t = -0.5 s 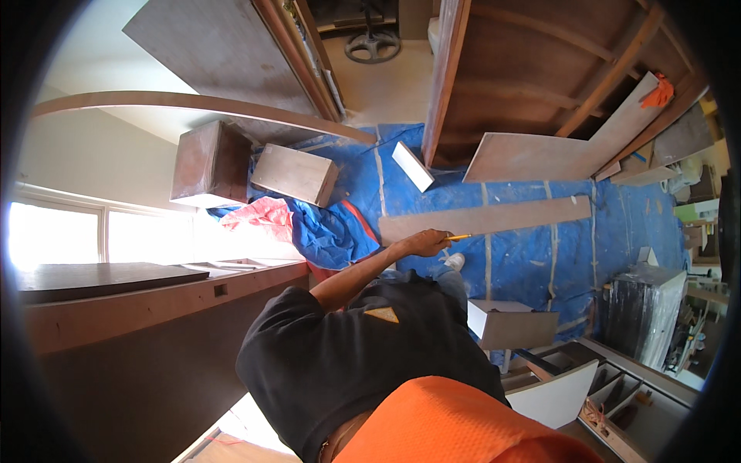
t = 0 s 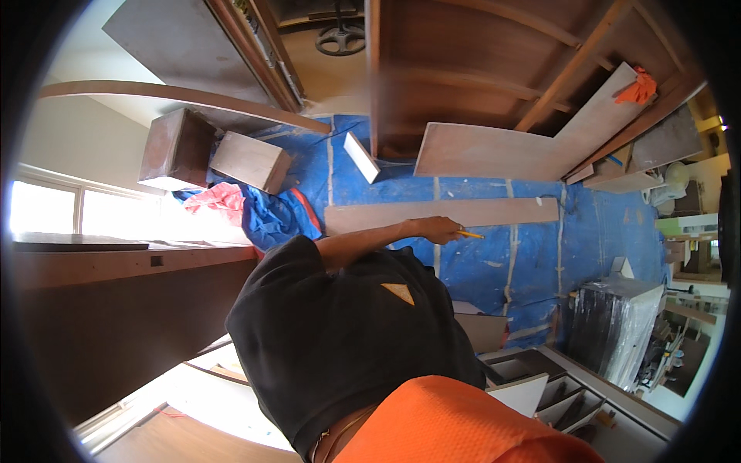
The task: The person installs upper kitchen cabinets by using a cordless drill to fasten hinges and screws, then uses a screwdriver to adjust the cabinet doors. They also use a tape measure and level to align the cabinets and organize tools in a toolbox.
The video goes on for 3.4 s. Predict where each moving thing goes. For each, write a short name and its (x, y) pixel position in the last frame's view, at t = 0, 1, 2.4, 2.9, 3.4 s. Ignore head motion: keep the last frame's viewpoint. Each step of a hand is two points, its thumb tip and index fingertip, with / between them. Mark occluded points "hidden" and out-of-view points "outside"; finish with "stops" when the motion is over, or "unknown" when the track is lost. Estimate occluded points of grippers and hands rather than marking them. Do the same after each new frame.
yellow pencil: (468, 234) (567, 222) (715, 274) (719, 253) (722, 235)
left hand: (459, 241)/(462, 236) (567, 221)/(563, 224) (663, 259)/(661, 261) (675, 238)/(673, 239) (686, 218)/(685, 219)
right hand: (452, 297)/(448, 297) (544, 250)/(546, 248) (717, 272)/(720, 268) (721, 251)/(724, 249) unknown

